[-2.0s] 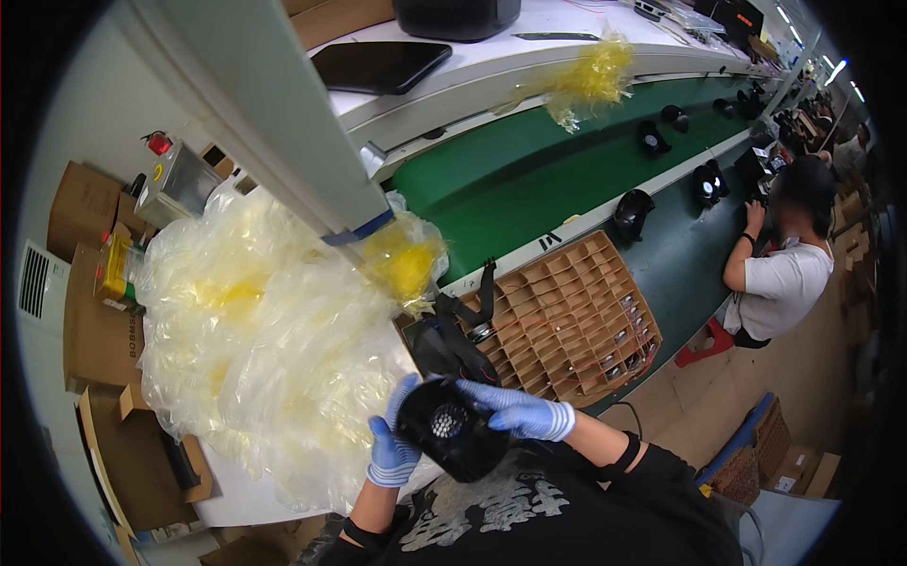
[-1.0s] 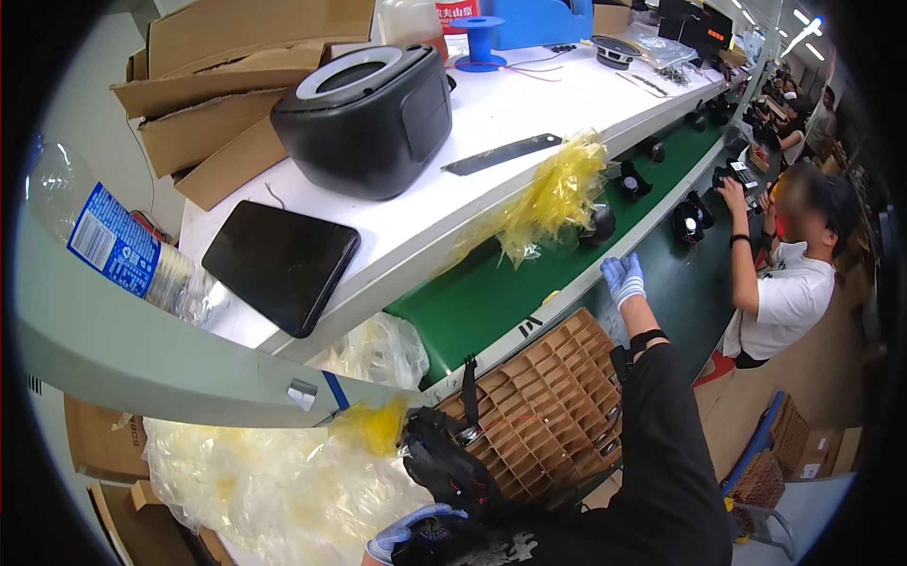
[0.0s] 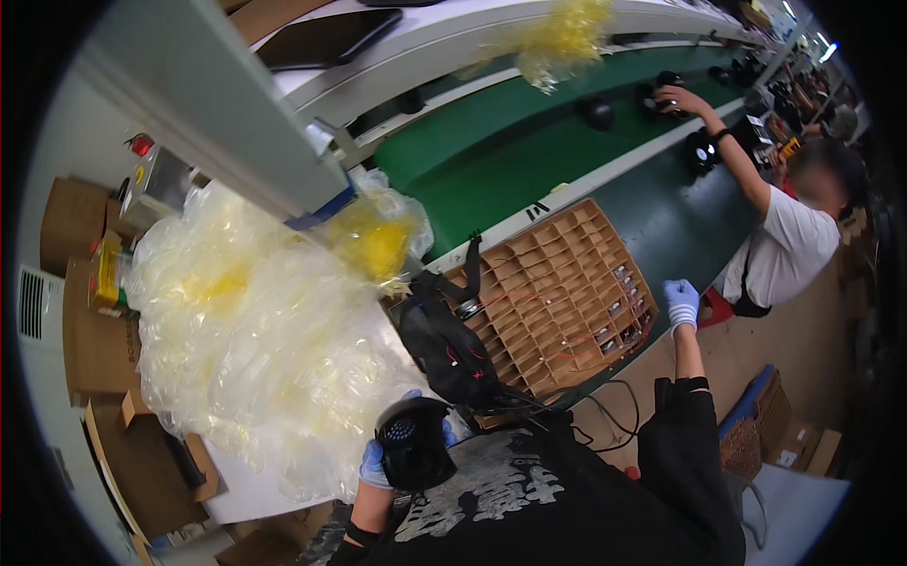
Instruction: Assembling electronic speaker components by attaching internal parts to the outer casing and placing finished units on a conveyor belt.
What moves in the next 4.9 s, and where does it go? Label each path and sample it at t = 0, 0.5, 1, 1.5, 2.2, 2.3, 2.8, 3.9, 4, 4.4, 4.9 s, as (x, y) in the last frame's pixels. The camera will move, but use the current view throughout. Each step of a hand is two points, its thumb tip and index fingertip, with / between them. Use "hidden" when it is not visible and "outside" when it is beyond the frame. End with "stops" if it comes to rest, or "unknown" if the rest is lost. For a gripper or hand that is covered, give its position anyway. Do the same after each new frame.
black speaker casing with grille: (415, 443) (417, 442) (421, 442) (424, 438) (414, 460) (417, 458) (412, 464) (449, 437) (455, 445) (451, 449) (410, 483)
small speaker driver with red wire: hidden hidden (593, 336) (621, 318) (515, 334) (515, 334) (527, 430) (437, 459) (437, 462) (437, 452) (486, 410)
left hand: (368, 441)/(417, 397) (371, 442)/(419, 399) (373, 437)/(430, 408) (377, 430)/(434, 406) (359, 455)/(419, 411) (362, 455)/(419, 410) (366, 450)/(417, 412) (400, 437)/(452, 408) (411, 440)/(456, 409) (381, 445)/(454, 401) (359, 446)/(381, 441)
right hand: (664, 280)/(667, 277) (613, 331)/(608, 322) (580, 341)/(581, 333) (627, 312)/(629, 309) (520, 347)/(534, 318) (507, 350)/(521, 317) (536, 406)/(500, 415) (463, 477)/(449, 463) (461, 475)/(447, 463) (460, 465)/(444, 456) (503, 388)/(489, 387)

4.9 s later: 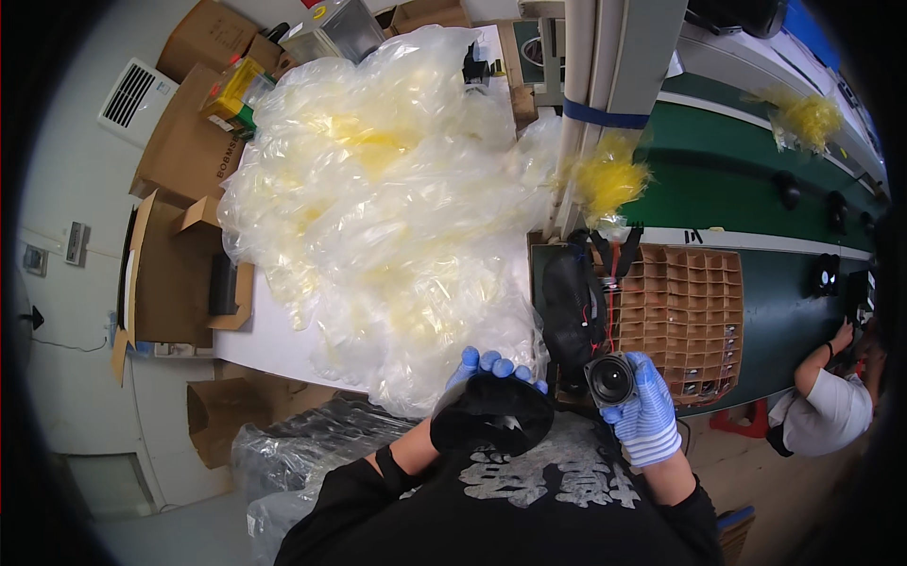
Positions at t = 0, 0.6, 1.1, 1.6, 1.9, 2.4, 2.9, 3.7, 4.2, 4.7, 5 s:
black speaker casing with grille: (492, 415) (469, 409) (532, 389) (537, 398) (537, 394) (551, 376) (549, 353) (552, 352) (645, 296) hidden hidden
small speaker driver with red wire: (609, 379) (579, 393) (535, 394) (533, 403) (535, 402) (551, 388) (547, 376) (551, 371) (587, 356) hidden hidden
left hand: (460, 353)/(494, 359) (447, 369)/(497, 369) (498, 378)/(545, 362) (503, 391)/(550, 368) (503, 388)/(550, 365) (516, 363)/(566, 356) (512, 354)/(555, 348) (516, 355)/(562, 350) (548, 304)/(597, 335) (465, 308)/(502, 313) (386, 364)/(401, 353)
right hand: (641, 366)/(621, 360) (579, 420)/(594, 401) (540, 420)/(538, 398) (538, 427)/(536, 408) (540, 424)/(540, 404) (559, 396)/(569, 352) (549, 406)/(554, 375) (559, 392)/(567, 359) (631, 324)/(621, 305) (692, 213)/(683, 215) (507, 175)/(505, 178)

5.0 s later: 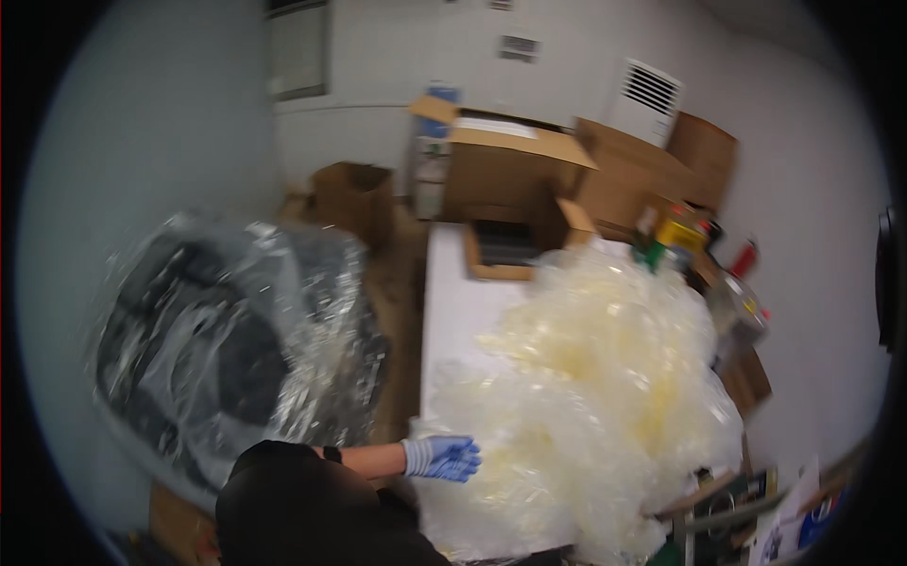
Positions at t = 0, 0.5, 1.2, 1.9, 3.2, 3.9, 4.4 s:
black speaker casing with grille: hidden (192, 313) (192, 313) (192, 313) (204, 342) (356, 441) (549, 548)
black curved casing cover: hidden hidden hidden hidden hidden (328, 451) (524, 545)
left hand: (469, 441)/(477, 453) (226, 363)/(235, 361) (220, 346)/(218, 330) (91, 353)/(121, 340) (218, 334)/(208, 319) (368, 393)/(394, 396) (555, 526)/(571, 514)
right hand: (622, 511)/(619, 509) outside (398, 559)/(397, 549) (376, 541)/(375, 530) (352, 563)/(352, 552) (307, 476)/(332, 445) outside

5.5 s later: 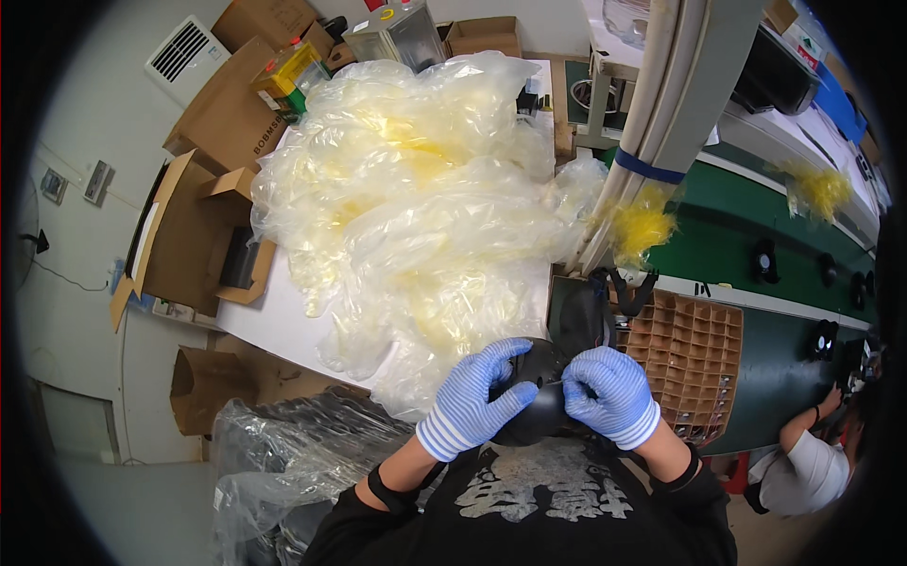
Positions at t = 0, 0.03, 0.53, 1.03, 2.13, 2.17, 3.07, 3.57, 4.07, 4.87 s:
black speaker casing with grille: (531, 392) (531, 393) (523, 388) (539, 369) (515, 394) (515, 394) (522, 423) (527, 452) (634, 371) (619, 384)
black curved casing cover: (510, 403) (510, 404) (505, 395) (518, 371) (487, 384) (487, 384) (493, 413) (492, 446) (457, 354) (502, 318)
left hand: (531, 386)/(521, 348) (531, 388)/(521, 350) (528, 384)/(517, 349) (537, 367)/(526, 330) (495, 354)/(522, 343) (494, 356)/(521, 344) (488, 382)/(532, 369) (510, 423)/(533, 407) (469, 370)/(460, 350) (548, 358)/(557, 334)
right hand: (566, 395)/(567, 376) (566, 397)/(569, 376) (557, 393)/(558, 379) (578, 369)/(579, 349) (674, 279)/(668, 288) (673, 278)/(667, 288) (572, 400)/(554, 357) (568, 410)/(517, 389) (689, 337)/(671, 365) (698, 310)/(660, 353)

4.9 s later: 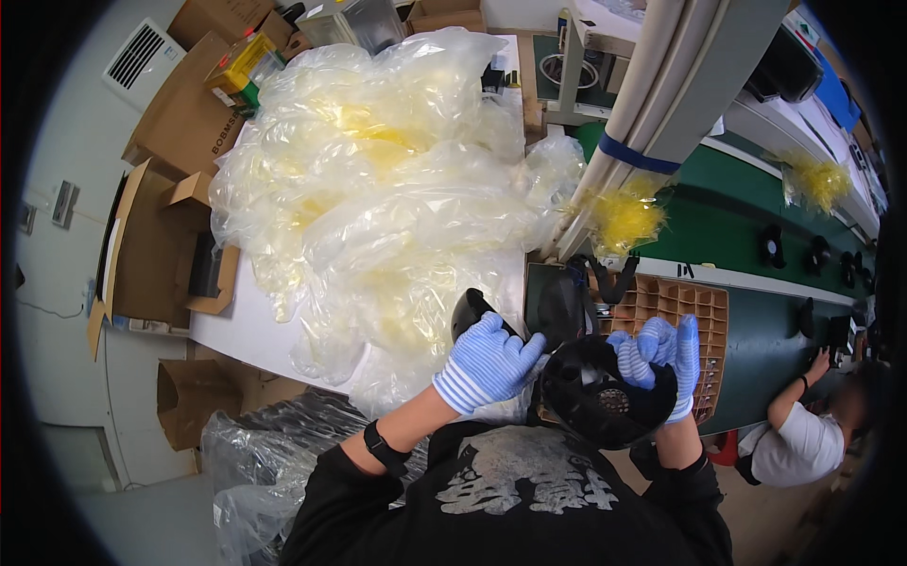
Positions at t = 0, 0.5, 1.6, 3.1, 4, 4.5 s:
black speaker casing with grille: (607, 391) (677, 340) (711, 346) (674, 349) (674, 349) (665, 344)
black curved casing cover: (478, 320) (492, 320) (606, 308) (547, 347) (736, 236) (721, 233)
left hand: (529, 360)/(538, 334) (558, 374)/(539, 340) (627, 357)/(631, 357) (495, 311)/(520, 339) (454, 324)/(469, 319) (489, 327)/(493, 330)
right hand: (691, 311)/(651, 359) (718, 300)/(702, 291) (774, 317)/(760, 315) (592, 391)/(624, 325) (730, 262)/(737, 251) (659, 347)/(674, 329)

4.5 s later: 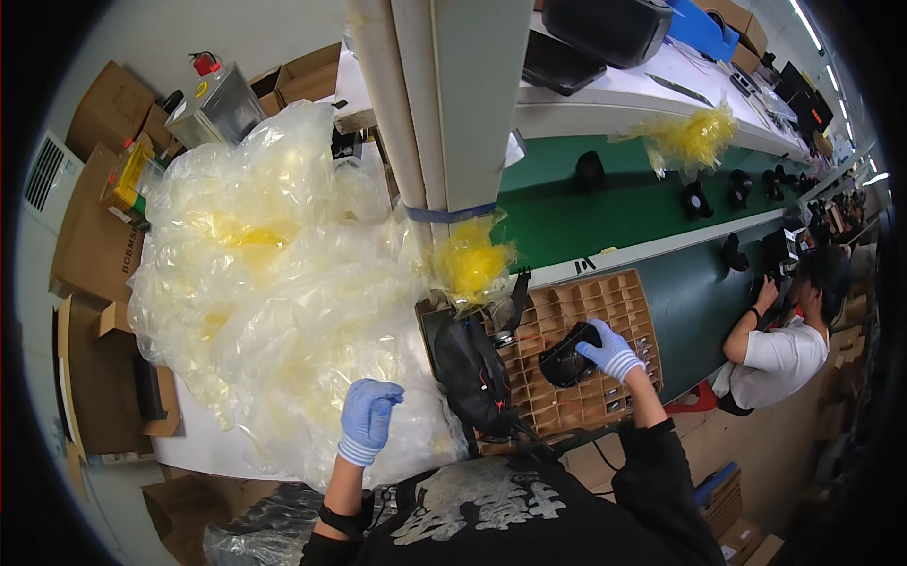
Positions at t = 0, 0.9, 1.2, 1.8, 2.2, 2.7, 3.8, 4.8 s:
black speaker casing with grille: (570, 355) (430, 478) (418, 489) (408, 477) (381, 428) (387, 431) (468, 420) (464, 437)
left hand: (387, 398)/(396, 396) (461, 502)/(457, 424) (453, 503)/(443, 431) (457, 493)/(438, 423) (438, 431)/(404, 381) (434, 432)/(407, 379) (449, 445)/(434, 388) (449, 455)/(436, 401)
right hand: (579, 348)/(591, 324) (486, 400)/(466, 400) (480, 449)/(474, 437) (479, 433)/(483, 424) (522, 334)/(523, 338) (550, 244)/(575, 251) (639, 370)/(644, 370) (571, 413)/(573, 401)

